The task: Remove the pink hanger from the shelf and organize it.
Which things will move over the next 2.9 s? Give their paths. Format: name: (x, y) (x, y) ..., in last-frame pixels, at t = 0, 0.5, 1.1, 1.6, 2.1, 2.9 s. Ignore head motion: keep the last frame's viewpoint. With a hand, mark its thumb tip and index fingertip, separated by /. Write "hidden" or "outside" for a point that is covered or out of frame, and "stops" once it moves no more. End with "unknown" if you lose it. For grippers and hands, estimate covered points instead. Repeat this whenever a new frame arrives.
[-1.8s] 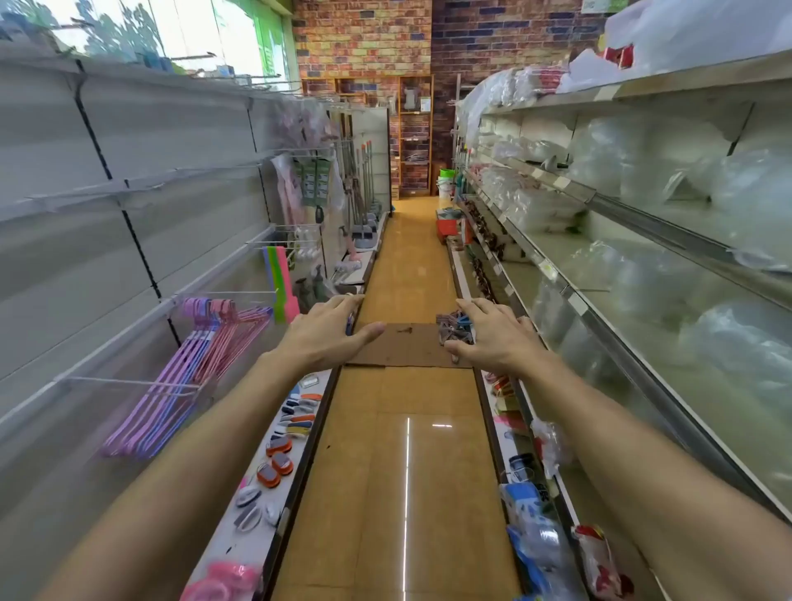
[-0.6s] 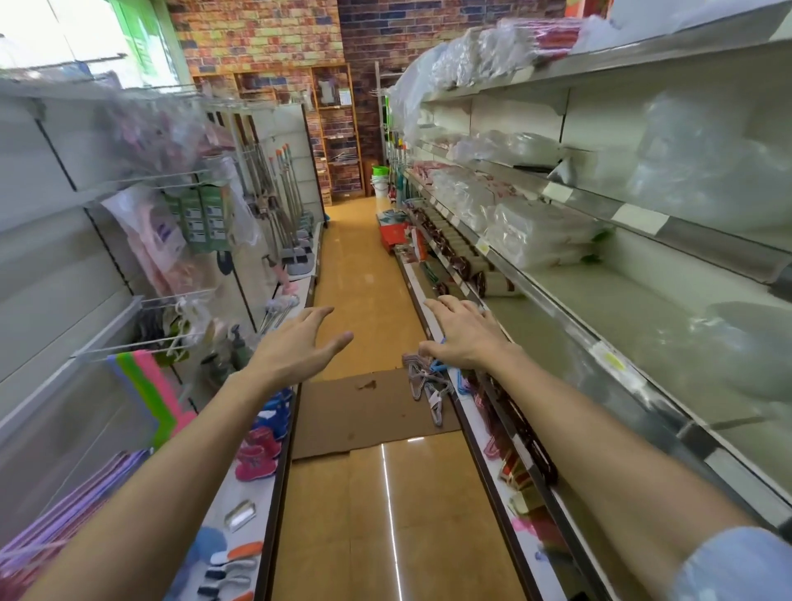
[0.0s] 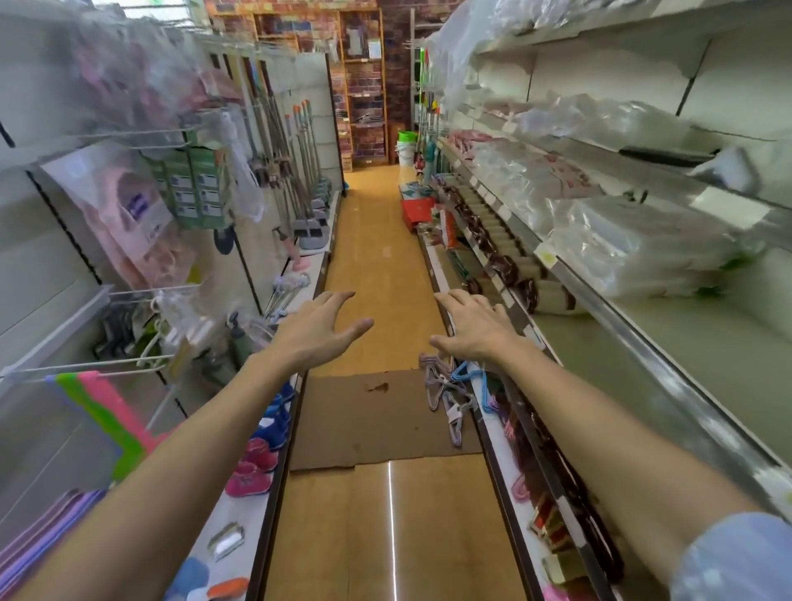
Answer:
left hand: (374, 317)/(354, 285) (368, 242)/(358, 230) (375, 210)/(365, 205) (373, 247)/(364, 242) (383, 314)/(377, 306) (388, 370)/(384, 360)
right hand: (427, 338)/(434, 292) (404, 262)/(412, 234) (407, 231)/(413, 213) (399, 260)/(403, 244) (403, 321)/(407, 306) (405, 370)/(409, 356)

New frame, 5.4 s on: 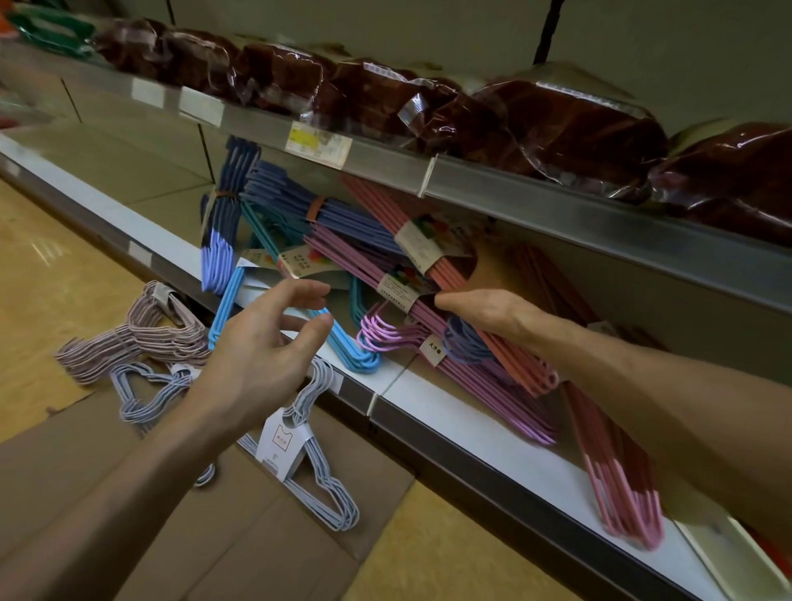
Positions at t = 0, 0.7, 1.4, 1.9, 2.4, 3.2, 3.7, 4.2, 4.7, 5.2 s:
pink hanger bundle: (443, 278) (285, 291) outside outside outside outside outside outside hidden hidden
left hand: (327, 309)/(331, 281) (134, 284)/(152, 310) outside unknown
right hand: (436, 300)/(442, 308) (334, 366)/(338, 270) (156, 454)/(139, 322) (7, 470)/(48, 484) outside outside outside outside outside outside

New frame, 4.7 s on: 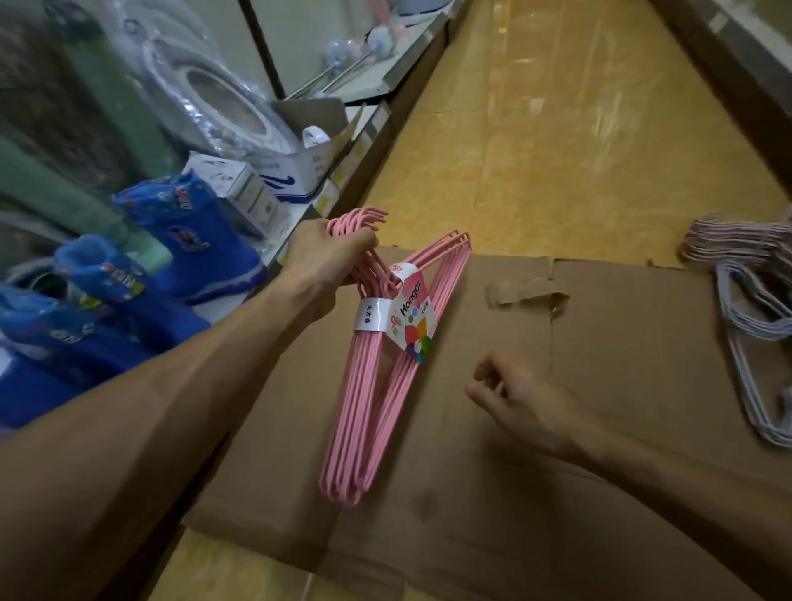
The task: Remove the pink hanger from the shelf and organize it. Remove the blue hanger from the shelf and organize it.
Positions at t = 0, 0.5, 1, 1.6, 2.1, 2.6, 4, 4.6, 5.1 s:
pink hanger bundle: (386, 341) (277, 332) (263, 326) (288, 322) (572, 312) stops
left hand: (375, 244)/(371, 238) (295, 268)/(288, 264) (275, 277)/(266, 273) (261, 264)/(223, 239) (358, 256)/(347, 234) (603, 242)/(602, 231) unknown
right hand: (464, 381)/(472, 383) (403, 381)/(412, 370) (369, 390)/(377, 378) (396, 384)/(402, 371) (460, 368)/(464, 351) (673, 370)/(674, 348) unknown

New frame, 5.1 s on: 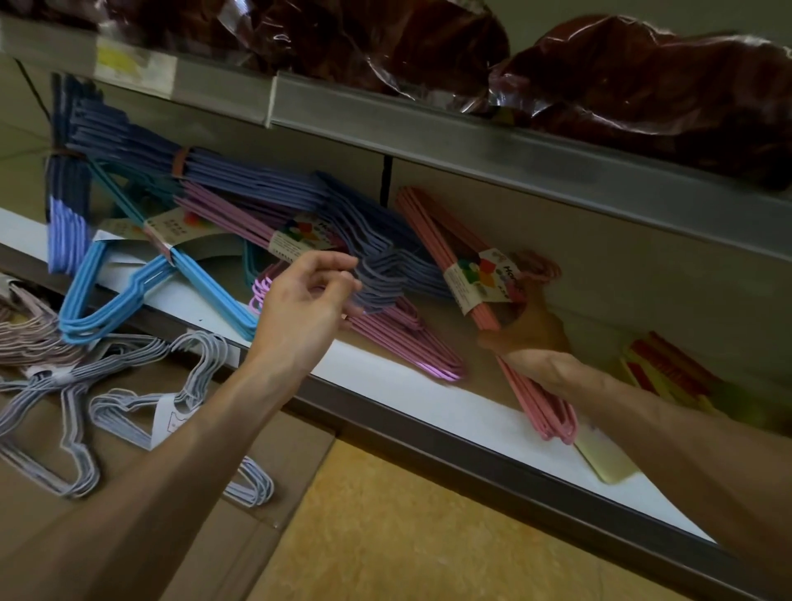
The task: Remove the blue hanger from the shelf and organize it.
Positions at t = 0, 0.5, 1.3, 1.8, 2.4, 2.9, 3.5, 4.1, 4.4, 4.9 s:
pink hanger bundle: (489, 304) (465, 269) (187, 292) outside outside outside outside hidden hidden hidden
left hand: (345, 274)/(356, 259) (304, 252)/(294, 238) outside/(58, 230) unknown
right hand: (467, 333)/(516, 281) (466, 317)/(498, 246) (294, 370)/(279, 255) (39, 371)/(109, 283) outside outside outside outside outside unknown

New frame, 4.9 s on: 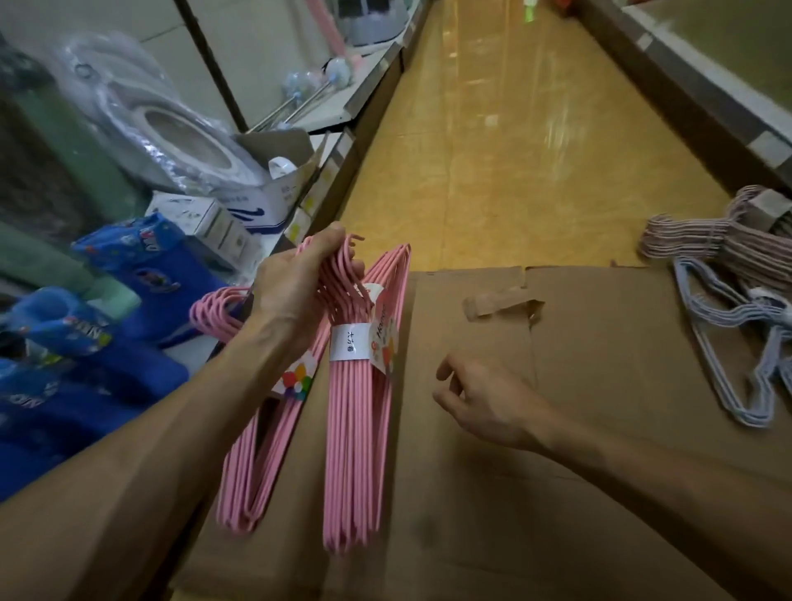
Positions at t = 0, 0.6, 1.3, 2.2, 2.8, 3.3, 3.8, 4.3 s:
pink hanger bundle: (361, 372) (293, 382) (296, 380) (325, 397) stops
left hand: (344, 229)/(353, 244) (268, 271)/(283, 290) (259, 279)/(241, 289) (476, 249)/(469, 246) outside outside outside outside
right hand: (429, 384)/(434, 372) (404, 400)/(408, 391) (415, 393)/(414, 391) (576, 348)/(569, 350) outside outside outside outside

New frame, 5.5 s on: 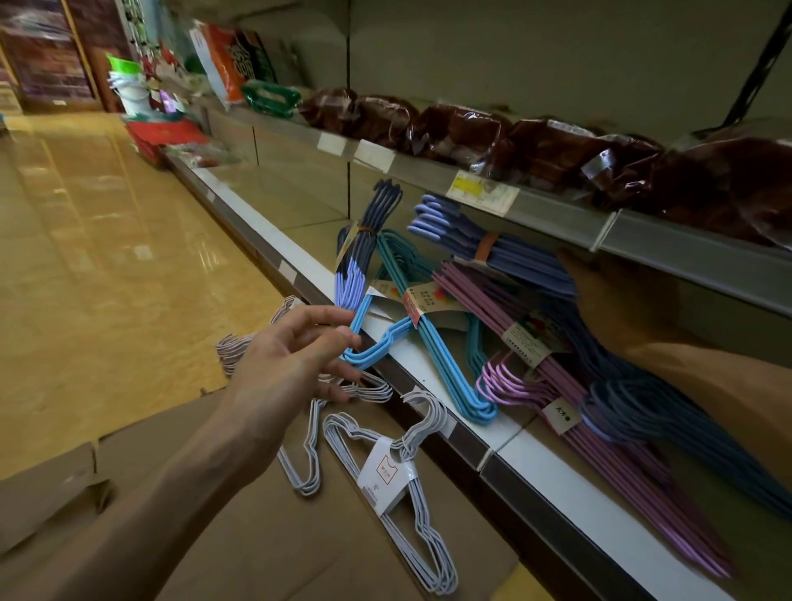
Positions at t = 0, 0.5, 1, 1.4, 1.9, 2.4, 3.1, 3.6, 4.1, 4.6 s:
blue hanger bundle with orange band: (501, 254) (486, 246) (349, 284) (249, 341) (199, 436) (144, 458) outside outside outside outside
left hand: (349, 332)/(358, 317) (341, 334)/(350, 319) (260, 329)/(244, 298) (191, 402)/(191, 349) (176, 455)/(176, 417) (134, 446)/(127, 423) outside outside outside outside
right hand: (575, 273)/(571, 245) (572, 281)/(565, 249) (475, 296)/(441, 257) (412, 336)/(375, 288) (360, 344)/(331, 319) (231, 356)/(227, 347) outside outside outside outside

